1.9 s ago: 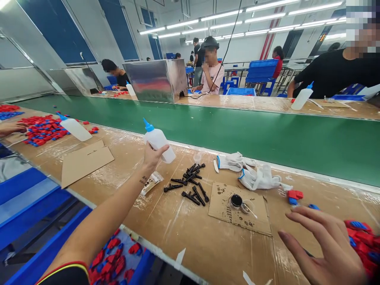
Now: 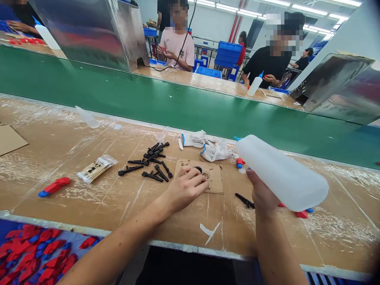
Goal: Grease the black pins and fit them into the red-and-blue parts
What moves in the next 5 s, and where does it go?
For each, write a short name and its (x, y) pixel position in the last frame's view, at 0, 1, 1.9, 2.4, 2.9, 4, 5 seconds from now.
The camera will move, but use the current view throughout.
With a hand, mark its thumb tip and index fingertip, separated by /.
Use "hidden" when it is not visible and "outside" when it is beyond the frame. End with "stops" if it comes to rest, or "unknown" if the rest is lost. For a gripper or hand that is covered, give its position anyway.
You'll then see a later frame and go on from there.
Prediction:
white squeeze bottle with blue nozzle: hidden (235, 151) (236, 150) (235, 150) (238, 150) (270, 156) (176, 112)
left hand: (206, 181)/(208, 183) (201, 186)/(203, 192) (199, 183)/(200, 189) (200, 182)/(200, 189) (200, 181)/(201, 188) (211, 178)/(212, 183) (180, 124)/(153, 97)

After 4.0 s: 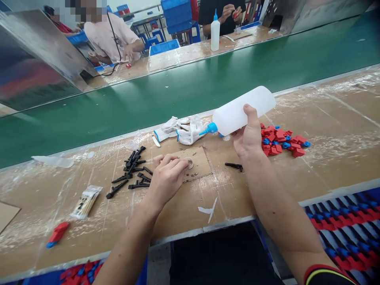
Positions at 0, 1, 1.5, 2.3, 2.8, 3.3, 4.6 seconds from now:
white squeeze bottle with blue nozzle: (242, 111) (77, 122) (75, 154) (62, 156) stops
wooden cotton swab: hidden hidden (190, 166) (190, 166) (189, 164) (192, 155) (195, 144)
black plastic pin: (117, 188) (117, 188) (117, 188) (118, 189) (88, 174) (147, 157) (164, 165)
left hand: (187, 164)/(189, 168) (70, 136)/(32, 117) (74, 150)/(57, 148) (116, 193)/(119, 189) (95, 173)/(93, 170) (152, 157)/(143, 160) (164, 166)/(165, 166)
right hand: (244, 105)/(238, 103) (114, 117)/(113, 138) unknown

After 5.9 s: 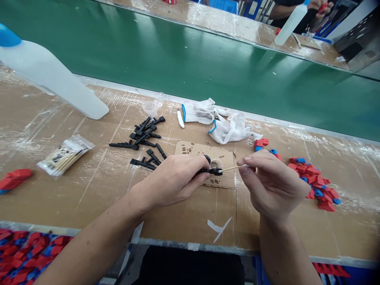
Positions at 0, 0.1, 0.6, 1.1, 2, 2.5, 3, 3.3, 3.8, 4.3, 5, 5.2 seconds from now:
wooden cotton swab: (232, 168) (232, 168) (230, 171) (230, 171) (231, 171) (230, 172) (230, 172) (248, 168) (222, 164) (221, 172) stops
black plastic pin: (205, 170) (205, 170) (206, 171) (206, 172) (206, 172) (206, 172) (206, 172) (207, 173) (202, 175) (195, 160) (226, 207) (229, 211)
black plastic pin: (257, 189) (257, 189) (257, 189) (257, 189) (257, 189) (257, 189) (257, 189) (257, 189) hidden hidden (265, 196) (282, 199)
left hand: (206, 174)/(206, 174) (206, 174)/(206, 174) (207, 175)/(206, 175) (206, 174)/(207, 174) (207, 175)/(206, 175) (206, 175)/(206, 175) (206, 175)/(207, 175) (205, 175)/(206, 176) (199, 177)/(202, 178) (191, 159)/(191, 163) (225, 210)/(232, 211) (228, 213)/(234, 217)
right hand: (240, 168)/(246, 161) (238, 169)/(243, 162) (237, 174)/(241, 167) (239, 172)/(245, 167) (239, 173)/(245, 168) (239, 173)/(243, 169) (237, 174)/(236, 172) (265, 166)/(281, 164) (231, 168)/(226, 169) (250, 175)/(242, 163) (270, 200)/(266, 196) (286, 207)/(284, 199)

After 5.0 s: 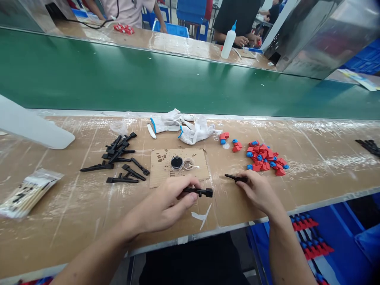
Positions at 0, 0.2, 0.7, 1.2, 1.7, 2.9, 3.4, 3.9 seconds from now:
black plastic pin: (195, 191) (198, 193) (199, 198) (200, 196) (202, 197) (205, 198) (208, 202) (210, 203)
black plastic pin: (236, 178) (245, 175) (244, 178) (235, 182) stops
red-and-blue plastic part: (256, 167) (256, 167) (256, 167) (257, 166) (243, 205) (215, 211) (218, 216) (218, 217)
left hand: (194, 193)/(201, 192) (197, 195)/(203, 197) (198, 200)/(205, 203) (198, 199)/(203, 203) (201, 200)/(208, 201) (213, 227)/(205, 199) (216, 228)/(213, 197) (216, 228)/(210, 207)
right hand: (238, 180)/(236, 177) (246, 180)/(245, 174) (245, 185)/(249, 182) (256, 168)/(255, 161) (252, 208)/(240, 190) (218, 222)/(228, 199) (217, 227)/(228, 204) (217, 228)/(219, 205)

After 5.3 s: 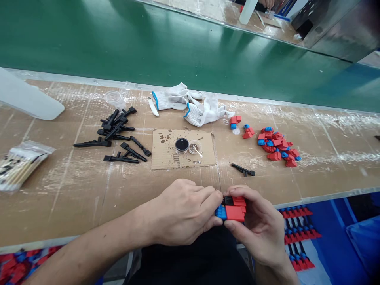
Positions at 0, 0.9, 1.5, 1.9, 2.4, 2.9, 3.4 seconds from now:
black plastic pin: (224, 201) (228, 207) (228, 211) (224, 209) (243, 230) (259, 232) (258, 218)
red-and-blue plastic part: (232, 211) (235, 220) (237, 225) (234, 220) (229, 228) (233, 243) (227, 228)
left hand: (224, 220)/(213, 211) (233, 235)/(230, 209) (232, 240)/(230, 212) (230, 237)/(228, 213) outside/(237, 206) outside/(252, 211) (234, 264)/(234, 197)
right hand: (224, 220)/(232, 194) (231, 242)/(238, 209) (230, 251)/(239, 216) (224, 236)/(234, 207) (216, 238)/(220, 205) unknown

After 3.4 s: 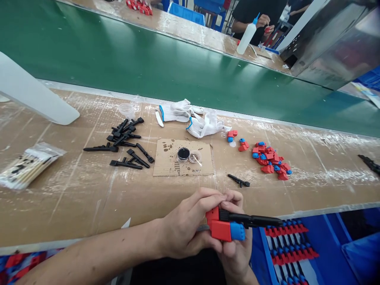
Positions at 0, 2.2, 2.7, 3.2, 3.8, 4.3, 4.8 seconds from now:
black plastic pin: (249, 219) outside hidden hidden hidden hidden hidden
black plastic pin: (239, 181) (239, 181) (239, 181) (239, 181) (238, 181) (214, 215) (170, 161)
right hand: (230, 256)/(221, 208) outside (309, 271)/(311, 270) outside (246, 183)/(241, 180) (219, 213)/(217, 211) (202, 168)/(198, 162)

